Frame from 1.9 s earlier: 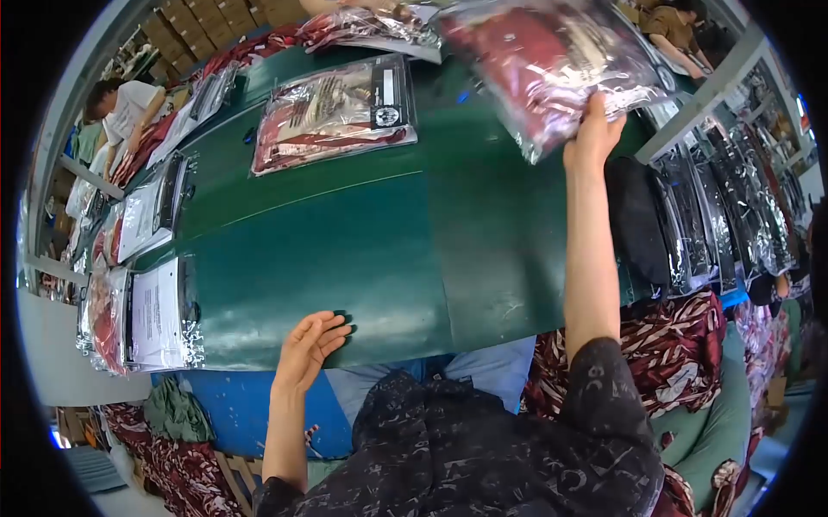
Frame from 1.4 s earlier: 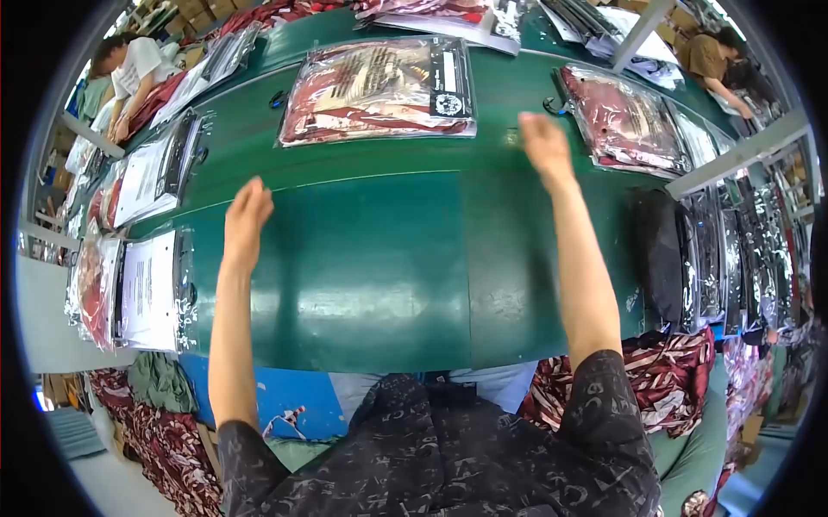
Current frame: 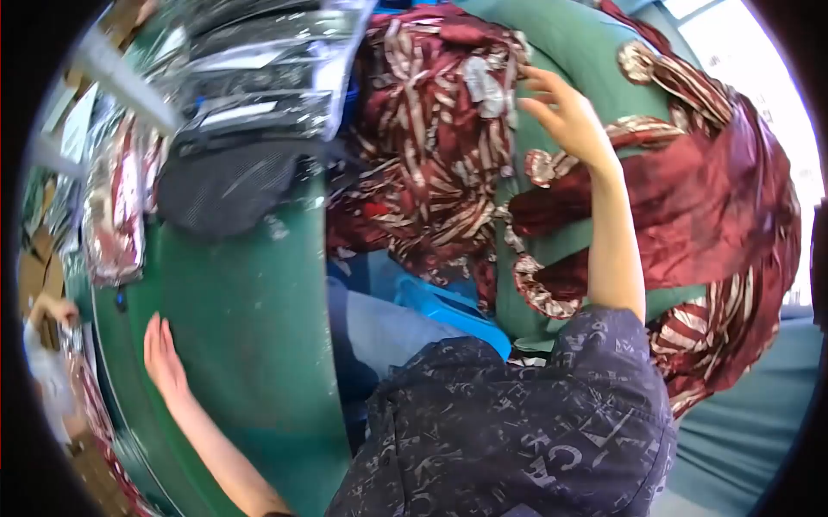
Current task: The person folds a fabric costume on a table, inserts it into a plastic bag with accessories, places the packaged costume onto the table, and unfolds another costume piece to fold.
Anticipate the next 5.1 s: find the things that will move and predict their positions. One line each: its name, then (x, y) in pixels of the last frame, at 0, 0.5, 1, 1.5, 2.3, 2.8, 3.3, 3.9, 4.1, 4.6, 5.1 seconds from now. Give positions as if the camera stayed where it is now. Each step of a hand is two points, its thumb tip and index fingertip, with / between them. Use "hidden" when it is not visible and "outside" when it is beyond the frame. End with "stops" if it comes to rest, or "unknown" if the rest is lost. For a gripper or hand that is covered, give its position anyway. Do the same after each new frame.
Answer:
red and white striped costume: (686, 213) (694, 201) (690, 183) (767, 150) (698, 87) (389, 25) (387, 194) (128, 341) (189, 455) (290, 511) (266, 480)
red and white striped costume: hidden hidden hidden hidden (722, 189) (722, 189) (687, 182) (669, 201) (682, 221) (679, 207) (762, 169)
left hand: (150, 329)/(151, 317) (175, 405)/(173, 389) (182, 416)/(180, 396) (123, 408)/(171, 284) unknown
right hand: (526, 104)/(526, 76) (763, 180)/(777, 204) (747, 133)/(749, 145) (696, 8)/outside (640, 131)/(728, 145) (685, 98)/(707, 94) (750, 136)/(731, 125) (715, 122)/(712, 108) (682, 146)/(690, 116) (626, 218)/(620, 187) (770, 192)/(776, 197)

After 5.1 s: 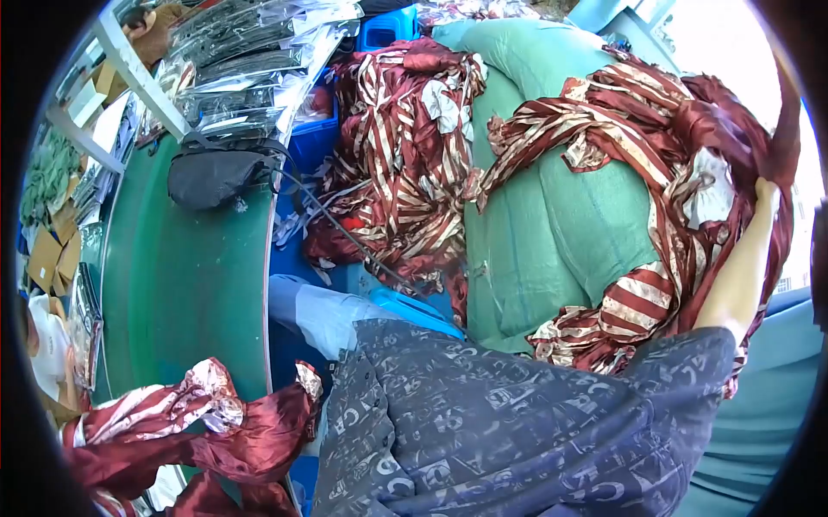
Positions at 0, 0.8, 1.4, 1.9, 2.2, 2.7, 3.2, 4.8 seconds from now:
red and white striped costume: (194, 439) outside (153, 478) (226, 410) (270, 369) (191, 394) (256, 342) (274, 383)
right hand: (761, 173)/(769, 179) (178, 422)/(167, 415) (112, 82)/(99, 79) (216, 92)/(215, 91) (194, 102)/(192, 102) (183, 115)/(182, 121) (200, 34)/(197, 38) (270, 52)/(268, 51)

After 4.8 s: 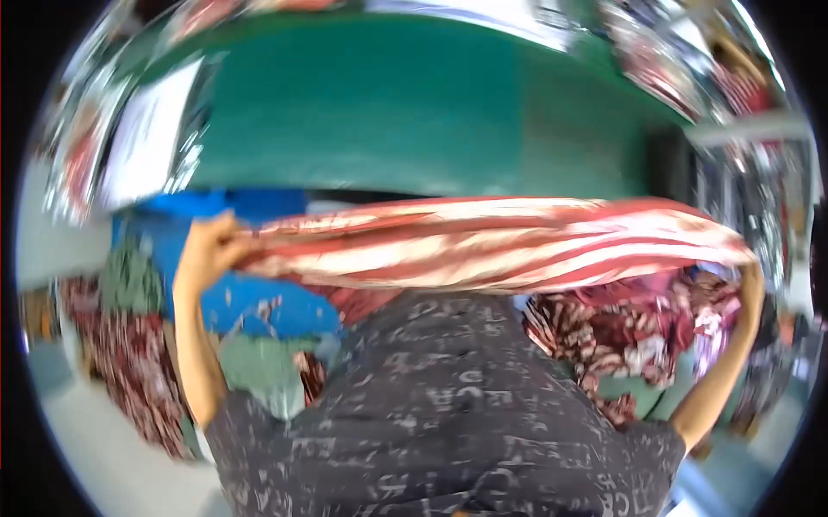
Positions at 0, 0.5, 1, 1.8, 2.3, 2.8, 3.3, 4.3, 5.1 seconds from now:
red and white striped costume: (479, 248) (357, 175) (311, 182) (456, 83) (477, 107) (416, 133) (563, 116) (311, 96) (384, 122)
left hand: (249, 242)/(245, 237) (128, 230)/(132, 213) (57, 202)/(62, 204) (110, 61)/(105, 58) (141, 28)/(141, 17) outside (241, 45)/(230, 27) (151, 66)/(160, 58) (244, 51)/(255, 46)
right hand: (744, 261)/(744, 252) (768, 156)/(773, 156) (747, 168)/(749, 167) (741, 163)/(743, 164) (738, 166)/(739, 160) (703, 142)/(711, 155) (796, 225)/(801, 217) (573, 75)/(598, 65) (655, 126)/(659, 95)

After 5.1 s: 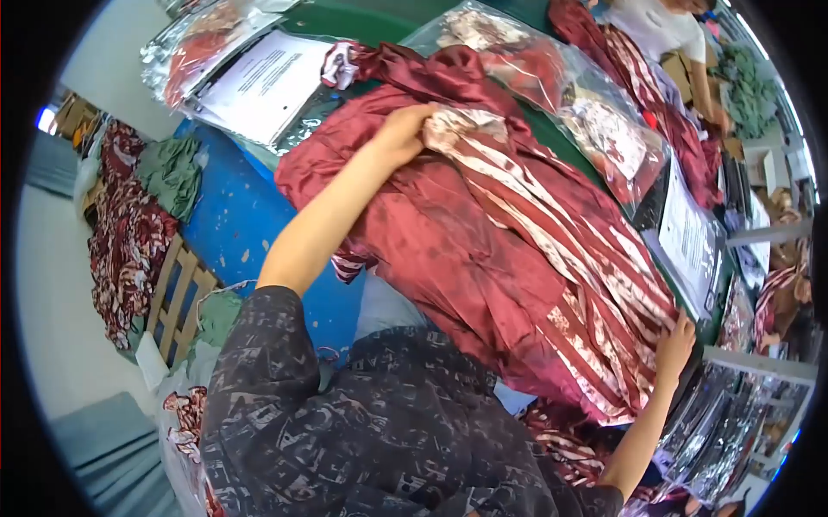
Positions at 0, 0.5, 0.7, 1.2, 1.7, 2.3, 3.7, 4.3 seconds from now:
red and white striped costume: (498, 239) (502, 240) (488, 234) (497, 225) (524, 237) (532, 244) (476, 210) (482, 197)
left hand: (434, 106)/(444, 110) (343, 48)/(359, 52) (334, 65)/(316, 64) (415, 63)/(413, 54) (421, 62)/(414, 59) outside (365, 87)/(352, 75) (341, 11)/(335, 8)
right hand: (668, 327)/(683, 306) (660, 290)/(665, 291) (655, 281)/(661, 282) (651, 287)/(660, 281) (652, 293)/(661, 285) (649, 294)/(661, 283) (654, 280)/(660, 281) (661, 273)/(665, 276)

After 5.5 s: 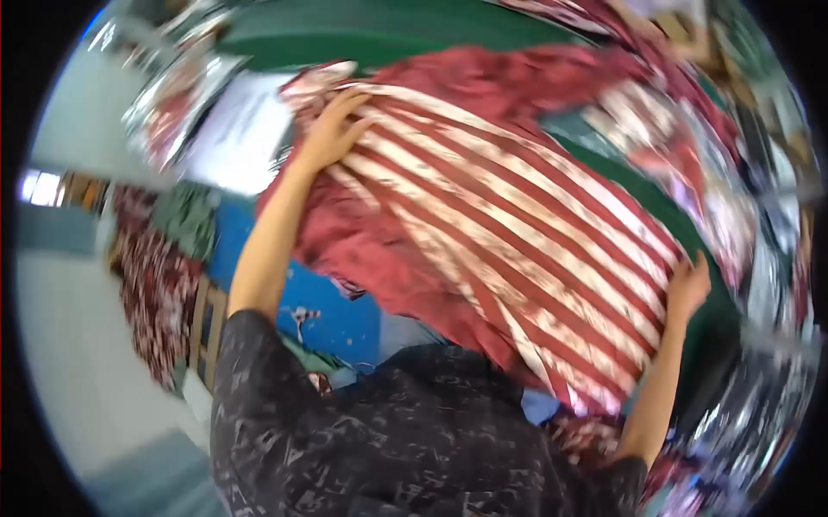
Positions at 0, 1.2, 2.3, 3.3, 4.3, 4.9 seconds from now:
red and white striped costume: (479, 220) (461, 225) (495, 215) (536, 247) (518, 238) (561, 252)
left hand: (359, 118)/(356, 92) (321, 92)/(320, 72) (363, 70)/(355, 59) (338, 123)/(333, 121) (411, 89)/(414, 81) (421, 84)/(417, 71)
right hand: (685, 257)/(698, 249) (637, 290)/(643, 274) (681, 113)/(683, 113) (707, 283)/(712, 269) (674, 268)/(699, 277) (668, 266)/(695, 270)

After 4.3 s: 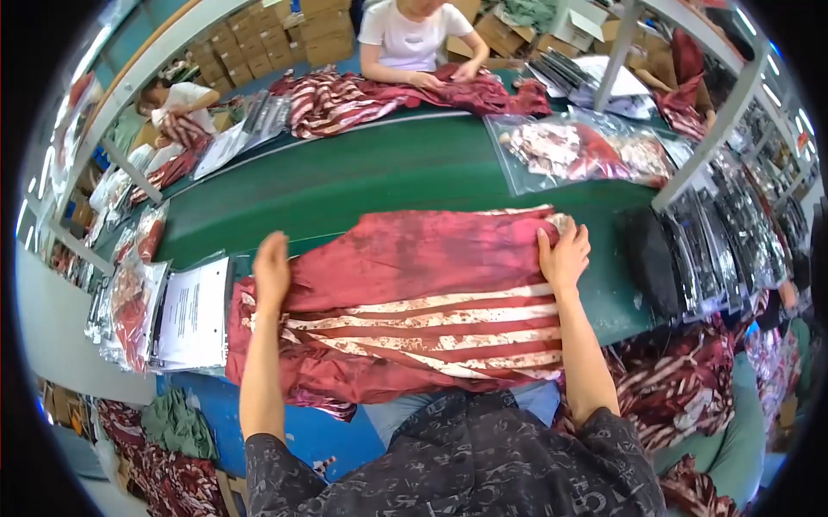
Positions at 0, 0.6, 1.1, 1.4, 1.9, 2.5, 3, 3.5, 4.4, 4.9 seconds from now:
red and white striped costume: (401, 304) (451, 293) (454, 293) (440, 299) (433, 295) (426, 294) (370, 297) (376, 305) (399, 314) (393, 345)
left hand: (284, 248)/(285, 241) (292, 241)/(286, 233) (288, 244)/(276, 245) (271, 242)/(264, 243) (290, 234)/(282, 233) (291, 226)/(283, 216) (268, 232)/(270, 221) (277, 254)/(283, 228) (265, 243)/(263, 229) (268, 317)/(271, 303)
right hand: (541, 233)/(567, 220) (538, 236)/(561, 218) (536, 237)/(540, 214) (534, 228)/(533, 210) (566, 223)/(597, 202) (754, 322)/(763, 308) (540, 223)/(538, 206) (506, 205)/(499, 174) (530, 188)/(524, 169) (550, 298)/(543, 289)

